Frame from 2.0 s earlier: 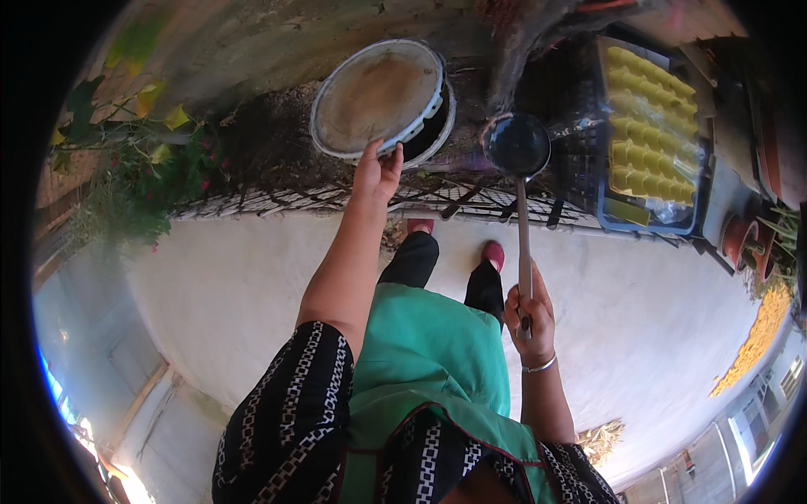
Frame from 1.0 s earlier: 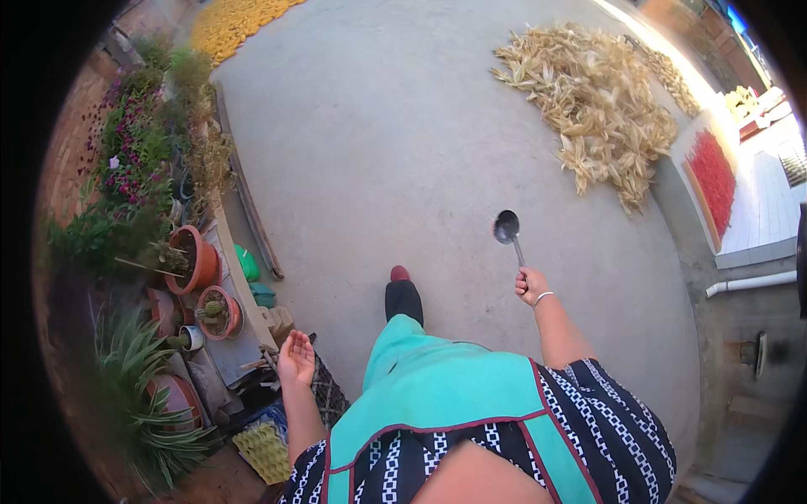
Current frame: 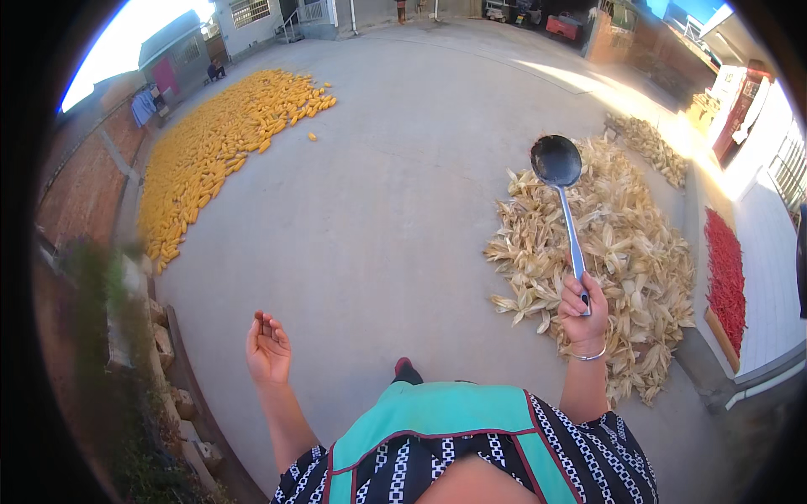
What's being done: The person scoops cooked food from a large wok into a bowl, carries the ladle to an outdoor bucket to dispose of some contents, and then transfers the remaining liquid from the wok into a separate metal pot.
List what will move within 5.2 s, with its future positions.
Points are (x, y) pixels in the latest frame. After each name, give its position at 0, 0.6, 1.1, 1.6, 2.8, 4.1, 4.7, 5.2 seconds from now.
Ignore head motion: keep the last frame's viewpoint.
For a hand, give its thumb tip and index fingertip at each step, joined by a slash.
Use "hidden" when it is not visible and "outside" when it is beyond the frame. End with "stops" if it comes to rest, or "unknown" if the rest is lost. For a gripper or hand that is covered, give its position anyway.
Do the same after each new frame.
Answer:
long-handled metal ladle: (556, 165) (578, 168) (600, 155) (655, 156) (639, 112) (661, 135) (653, 117) (657, 111)
left hand: (257, 325)/(259, 314) (331, 206)/(336, 201) (385, 135)/(390, 133) (443, 121)/(449, 120) (475, 65)/(480, 66) (538, 66)/(542, 69) (528, 66)/(532, 67) (554, 57)/(558, 59)
right hand: (584, 279)/(568, 261) (579, 249)/(571, 236) (596, 227)/(592, 215) (649, 210)/(645, 203) (632, 150)/(629, 149) (635, 159)/(636, 164) (637, 141)/(636, 142) (637, 128)/(637, 130)

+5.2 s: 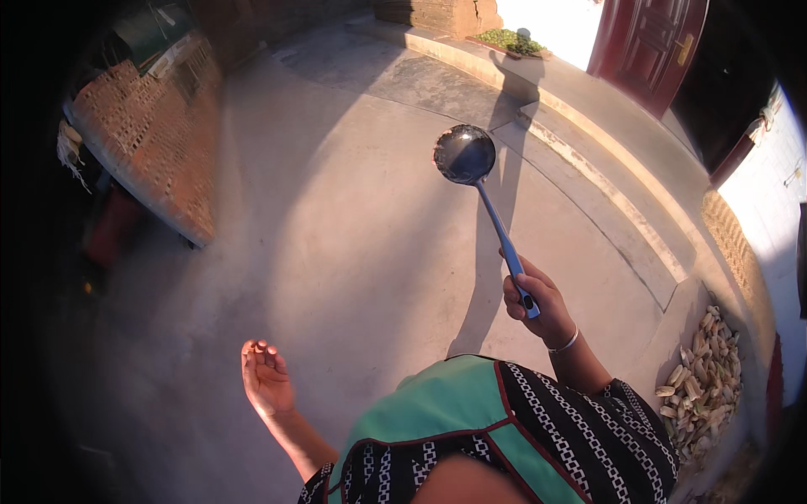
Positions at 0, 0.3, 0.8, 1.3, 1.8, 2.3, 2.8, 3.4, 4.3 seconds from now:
long-handled metal ladle: (465, 157) (421, 117) (468, 129) (476, 79) (510, 83) (474, 55) (483, 50) (476, 58) (469, 49)
left hand: (245, 357)/(248, 345) (222, 387)/(222, 372) (251, 284)/(257, 271) (230, 331)/(230, 321) (243, 236)/(247, 227) (222, 250)/(224, 240) (200, 228)/(204, 217) (274, 130)/(280, 126) (288, 107)/(293, 103)
right hand: (524, 274)/(504, 255) (508, 233)/(481, 217) (520, 232)/(503, 217) (547, 164)/(527, 155) (551, 161)/(538, 153) (535, 115)/(518, 111) (531, 104)/(521, 104) (511, 113)/(505, 115) (475, 94)/(476, 96)

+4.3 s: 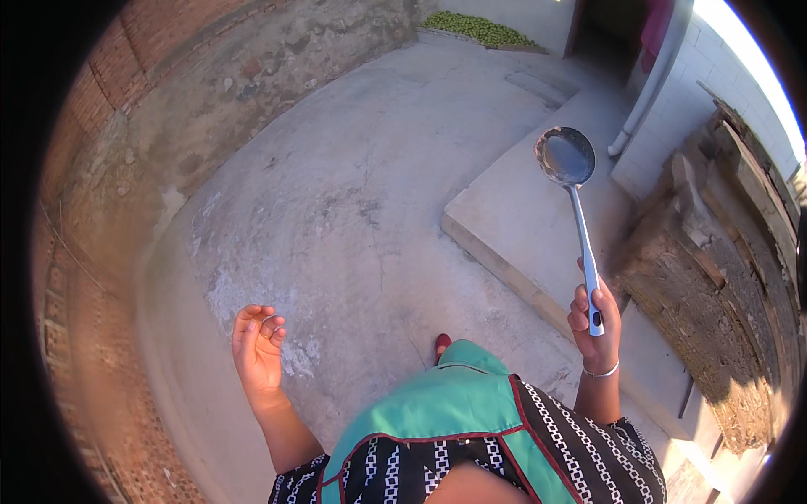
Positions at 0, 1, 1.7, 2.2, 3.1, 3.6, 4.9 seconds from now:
long-handled metal ladle: (566, 160) (777, 207) hidden (792, 169) (767, 114) (753, 90) (702, 30)
left hand: (250, 324)/(254, 308) (761, 188)/(752, 175) unknown
right hand: (600, 288)/(582, 264) (783, 281)/(773, 268) unknown

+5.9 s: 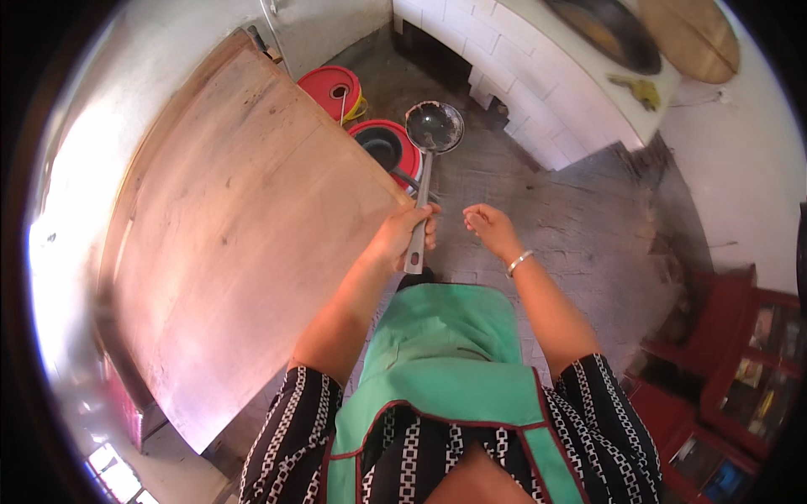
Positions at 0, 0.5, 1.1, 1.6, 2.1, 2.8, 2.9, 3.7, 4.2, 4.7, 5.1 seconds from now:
long-handled metal ladle: (434, 131) (396, 175) (479, 249) (377, 346) (317, 379) (323, 389) (316, 385) (315, 363) (423, 406) (430, 412) (431, 414)
gray plastic water scoop: (377, 149) (354, 214) (457, 244) (322, 304) (290, 342) (293, 335) (286, 332) (301, 326) (386, 369) (411, 386) (407, 389)
left hand: (427, 205)/(437, 210) (414, 258)/(428, 258) (495, 235)/(490, 236) (402, 325)/(399, 325) (342, 360)/(341, 360) (352, 374)/(350, 373) (345, 369)/(344, 369) (341, 345)/(340, 345) (444, 388)/(442, 386) (450, 391)/(447, 392) (452, 392)/(449, 393)
right hand: (470, 213)/(465, 216) (400, 287)/(406, 285) (463, 221)/(460, 225) (341, 284)/(332, 286) (306, 323)/(299, 326) (315, 323)/(307, 321) (304, 318)/(296, 317) (313, 309)/(316, 311) (401, 338)/(398, 344) (420, 355)/(416, 362) (422, 359)/(412, 364)

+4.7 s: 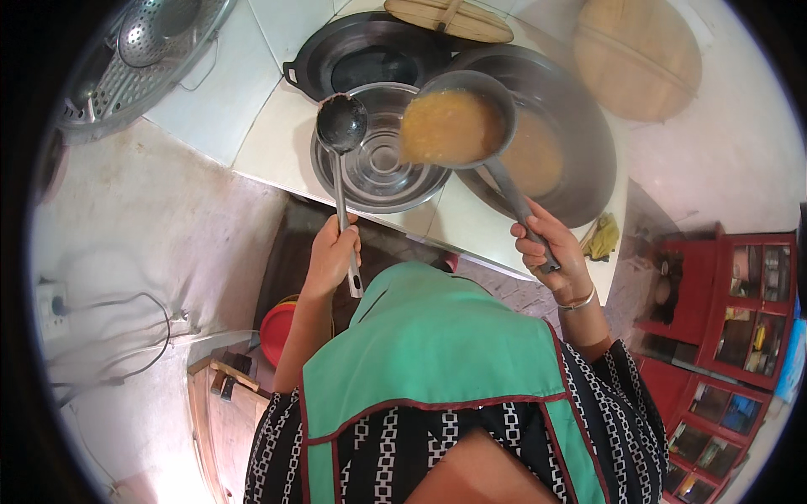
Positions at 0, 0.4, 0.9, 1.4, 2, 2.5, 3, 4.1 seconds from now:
long-handled metal ladle: (342, 126) (337, 128) (390, 83) (572, 38) (519, 20) (337, 119) (295, 184) (536, 29)
gray plastic water scoop: (462, 122) (459, 109) (503, 83) (651, 132) (614, 112) (545, 113) (428, 154) (667, 127)
left hand: (353, 226)/(359, 219) (348, 227)/(353, 221) (395, 186)/(400, 181) (575, 121)/(572, 121) (521, 152)/(514, 148) (339, 259)/(356, 247) (309, 289)/(322, 278) (552, 122)/(548, 124)
right hand: (535, 219)/(518, 195) (510, 219)/(511, 186) (557, 205)/(553, 174) (649, 173)/(657, 164) (638, 177)/(629, 179) (603, 219)/(592, 209) (495, 268)/(489, 233) (662, 168)/(668, 160)

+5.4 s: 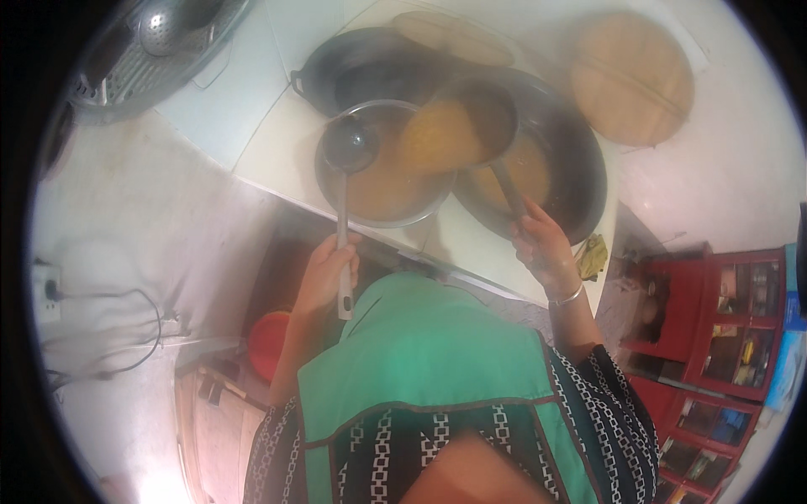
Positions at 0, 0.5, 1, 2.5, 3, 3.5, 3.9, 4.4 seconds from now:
long-handled metal ladle: (349, 147) (377, 138) (485, 75) (369, 146) (484, 85) (578, 67) (508, 78) (320, 172)
gray plastic water scoop: (468, 126) (451, 120) (638, 152) (476, 118) (605, 132) (611, 117) (602, 124) (462, 129)
left hand: (349, 246)/(359, 239) (377, 235)/(384, 229) (490, 164)/(488, 164) (369, 247)/(377, 241) (494, 171)/(490, 168) (597, 128)/(590, 129) (514, 190)/(512, 186) (323, 292)/(335, 283)
right hand: (528, 219)/(515, 198) (517, 236)/(522, 197) (628, 191)/(638, 184) (518, 238)/(524, 203) (610, 179)/(612, 170) (625, 153)/(618, 151) (626, 188)/(622, 181) (521, 255)/(514, 222)

